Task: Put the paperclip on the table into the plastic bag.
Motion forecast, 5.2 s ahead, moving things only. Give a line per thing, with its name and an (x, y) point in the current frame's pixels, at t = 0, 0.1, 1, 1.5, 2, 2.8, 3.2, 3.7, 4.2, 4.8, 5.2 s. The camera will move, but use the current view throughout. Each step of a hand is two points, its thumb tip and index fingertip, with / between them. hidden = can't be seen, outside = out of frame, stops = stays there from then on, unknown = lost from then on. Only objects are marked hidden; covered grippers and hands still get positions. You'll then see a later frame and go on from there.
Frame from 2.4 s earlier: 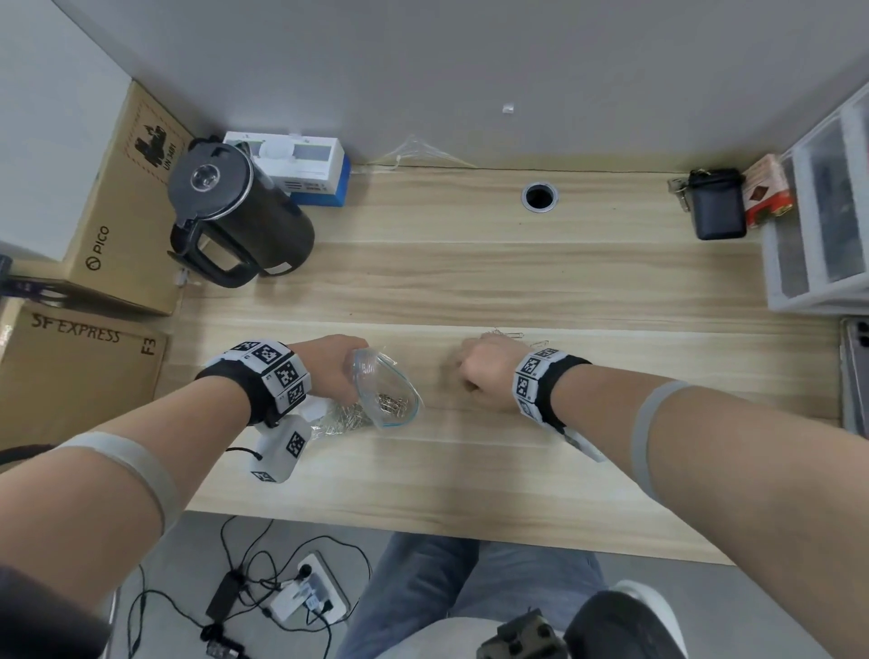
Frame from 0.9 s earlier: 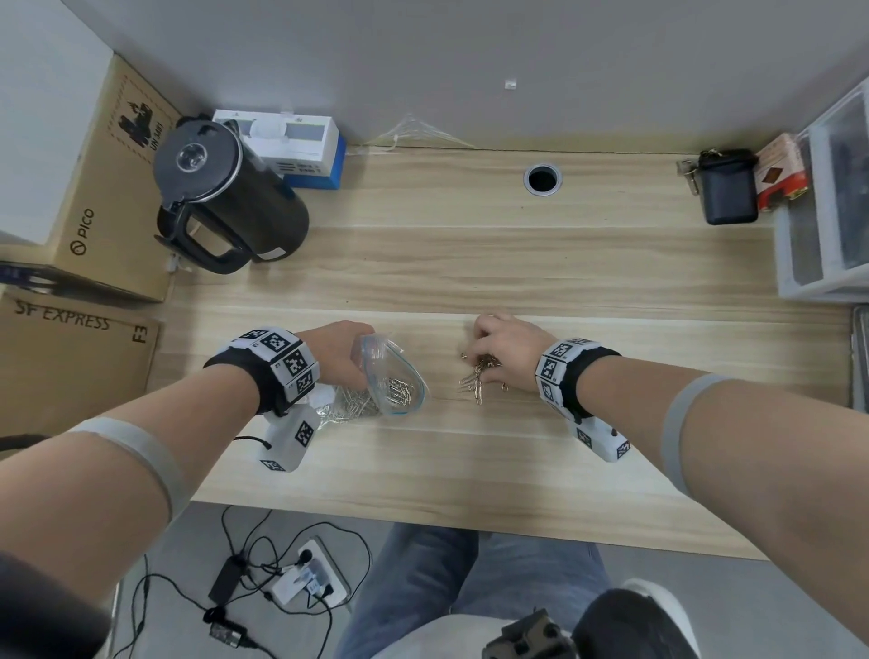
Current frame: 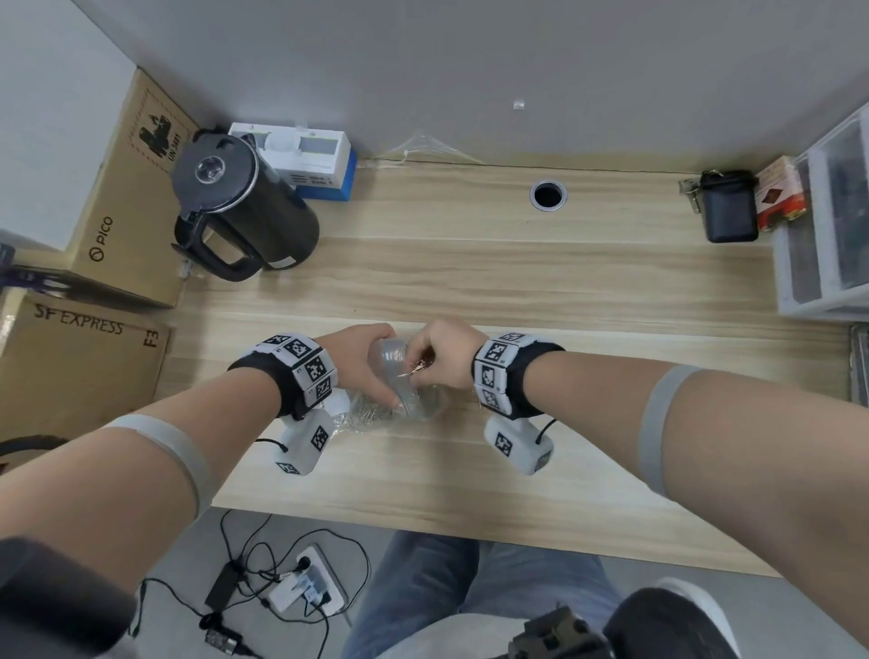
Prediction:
bunch of metal paperclips: hidden hidden (488, 377) (488, 377) (474, 375) (475, 377) (473, 378) (471, 375) (466, 366) hidden hidden
left hand: (400, 408)/(391, 357) (402, 405)/(400, 356) (412, 397)/(407, 348) (408, 395)/(401, 350) (407, 396)/(398, 353) (408, 397)/(395, 354) (410, 397)/(397, 353) (411, 395)/(398, 353) (409, 399)/(400, 349) (403, 407)/(393, 356) (398, 407)/(392, 357)
right hand: (412, 379)/(411, 375) (398, 381)/(401, 383) (524, 382)/(512, 360) (526, 407)/(499, 348) (479, 409)/(467, 345) (467, 396)/(463, 381) (466, 397)/(462, 376) (480, 378)/(466, 382) (470, 364)/(461, 362) (415, 388)/(397, 372) (508, 371)/(487, 342)

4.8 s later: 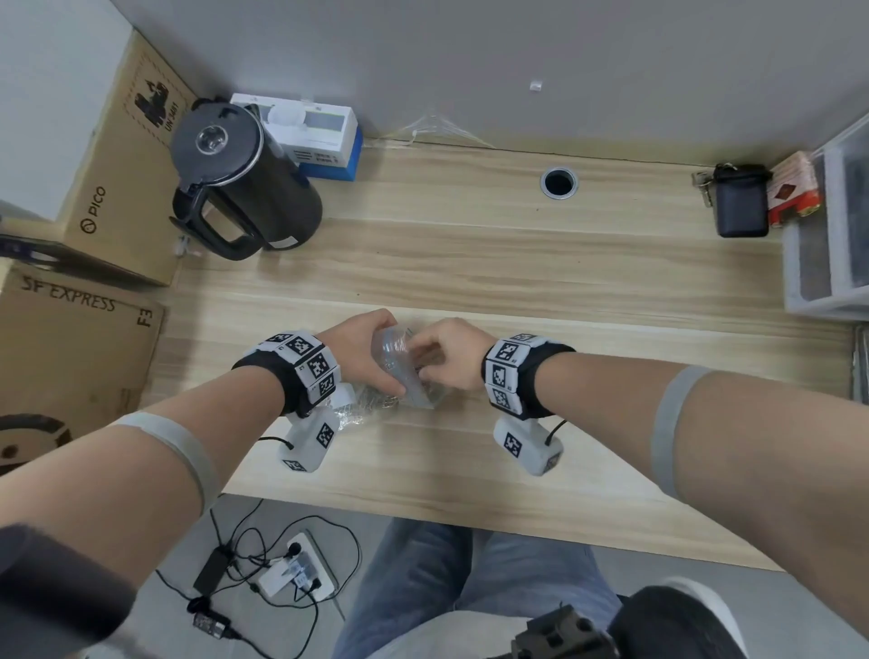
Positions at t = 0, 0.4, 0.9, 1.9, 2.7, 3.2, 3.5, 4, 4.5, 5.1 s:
clear zip plastic bag: (390, 379) (395, 376) (382, 378) (376, 382) (381, 384) (372, 392) (379, 388) stops
bunch of metal paperclips: (487, 369) (487, 369) (458, 368) (455, 375) (460, 360) hidden hidden hidden hidden hidden
left hand: (408, 394)/(397, 342) (403, 394)/(396, 343) (384, 396)/(380, 349) (378, 394)/(372, 354) (385, 397)/(377, 355) (392, 402)/(388, 350) (393, 404)/(387, 352) (384, 406)/(380, 357) (377, 403)/(375, 357) (378, 397)/(375, 353)
right hand: (420, 375)/(402, 358) (514, 361)/(493, 331) (475, 373)/(465, 353) (459, 383)/(453, 383) (474, 361)/(467, 365) (395, 389)/(393, 393) (422, 372)/(405, 370) (508, 351)/(496, 349) (495, 340)/(489, 350) (462, 366)/(450, 347)

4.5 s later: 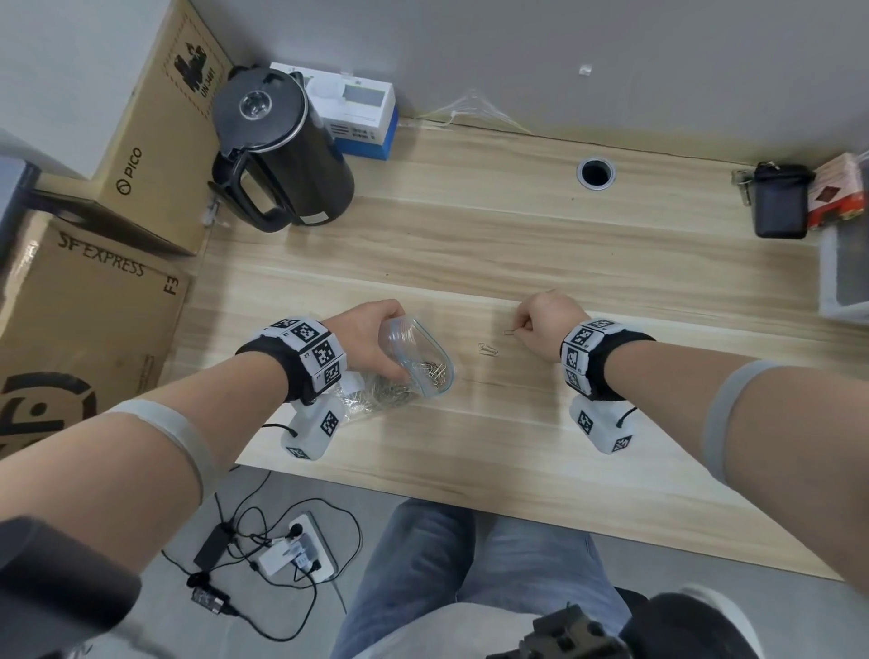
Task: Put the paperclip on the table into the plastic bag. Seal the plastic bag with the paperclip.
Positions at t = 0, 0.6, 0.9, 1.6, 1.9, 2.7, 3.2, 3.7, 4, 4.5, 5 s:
clear zip plastic bag: (406, 367) (406, 364) (407, 364) (407, 361) (413, 362) (423, 357) (489, 308) (499, 301) (503, 294) (502, 285) (507, 277)
few metal paperclips: (489, 348) (488, 345) (487, 346) (485, 330) hidden hidden hidden hidden hidden hidden hidden
left hand: (409, 382)/(406, 336) (408, 376)/(405, 333) (409, 376)/(407, 332) (410, 373)/(407, 330) (415, 376)/(406, 329) (424, 376)/(419, 314) (496, 264)/(471, 250) (514, 254)/(465, 245) (473, 229)/(473, 250) (489, 225)/(493, 233) (504, 218)/(503, 228)
right hand: (525, 327)/(518, 337) (490, 352)/(479, 332) (494, 349)/(476, 334) (500, 349)/(479, 335) (445, 342)/(435, 311) (463, 380)/(468, 377) (552, 242)/(543, 254) (513, 286)/(528, 267) (546, 279)/(547, 269) (510, 241)/(525, 256) (510, 222)/(514, 230)

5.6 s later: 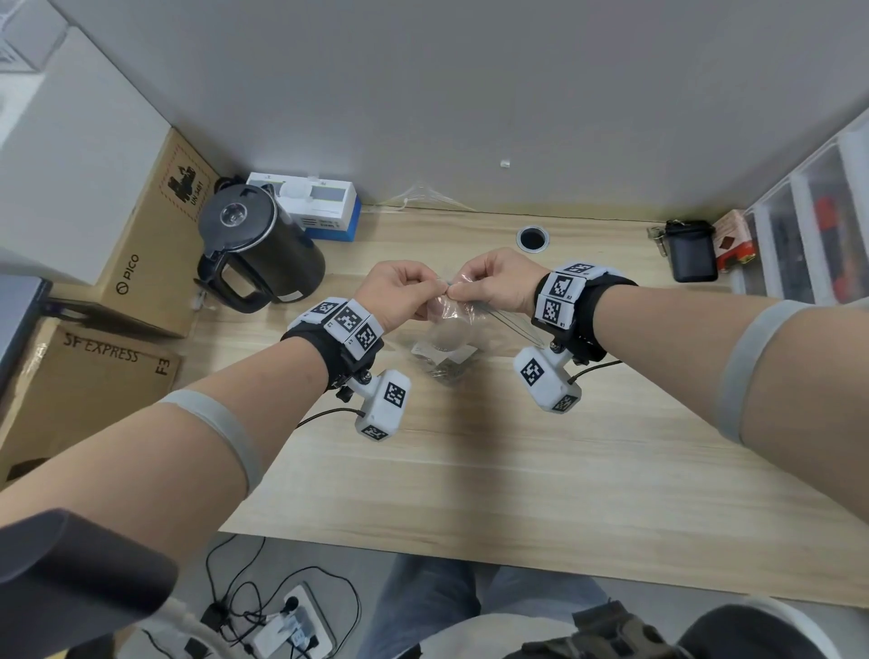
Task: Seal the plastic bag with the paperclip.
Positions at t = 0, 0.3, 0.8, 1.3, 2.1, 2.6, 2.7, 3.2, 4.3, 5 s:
clear zip plastic bag: (451, 337) (449, 336) (447, 337) (448, 335) (457, 330) (466, 329) (467, 326) (470, 327) (476, 302) (480, 310)
left hand: (442, 290)/(441, 296) (440, 292)/(436, 296) (433, 291)/(431, 293) (440, 297)/(436, 300) (448, 289)/(441, 290) (446, 286)/(438, 289) (442, 284)/(434, 288) (437, 292)/(431, 292) (462, 326)/(453, 327) (456, 277)/(411, 285)
right hand: (447, 294)/(455, 299) (444, 291)/(449, 293) (452, 296)/(452, 302) (458, 305)/(458, 309) (480, 299)/(482, 300) (495, 300)/(501, 303) (499, 297)/(506, 302) (517, 304)/(519, 308) (510, 275)/(509, 270) (510, 294)/(518, 287)

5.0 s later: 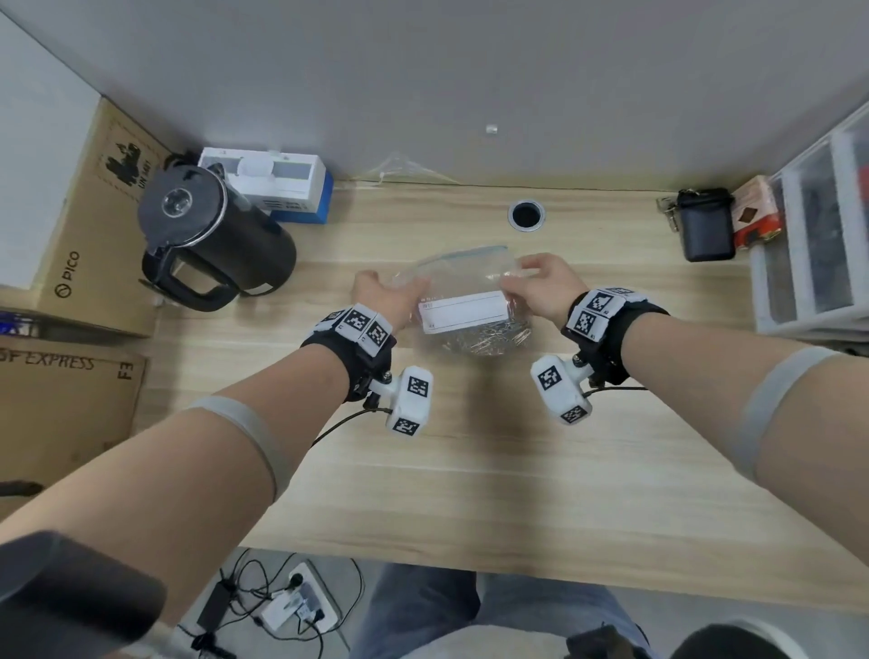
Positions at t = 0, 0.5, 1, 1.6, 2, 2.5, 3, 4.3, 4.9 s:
clear zip plastic bag: (466, 303) (483, 256) (478, 239) (492, 255) (476, 245) (470, 251) (482, 277) (510, 279) (497, 260)
left hand: (435, 269)/(389, 275) (443, 285)/(431, 237) (404, 236)/(403, 208) (422, 244)/(406, 225) (407, 247)/(395, 213) (403, 229)/(393, 202) (442, 269)/(420, 250) (459, 262)/(456, 266) (463, 238)/(439, 238)
right hand: (498, 285)/(508, 275) (531, 256)/(516, 249) (531, 259)/(515, 248) (560, 290)/(549, 289) (548, 281)/(542, 280) (541, 284)/(532, 278) (534, 282)/(523, 265) (545, 265)/(550, 266) (527, 267)/(553, 237)

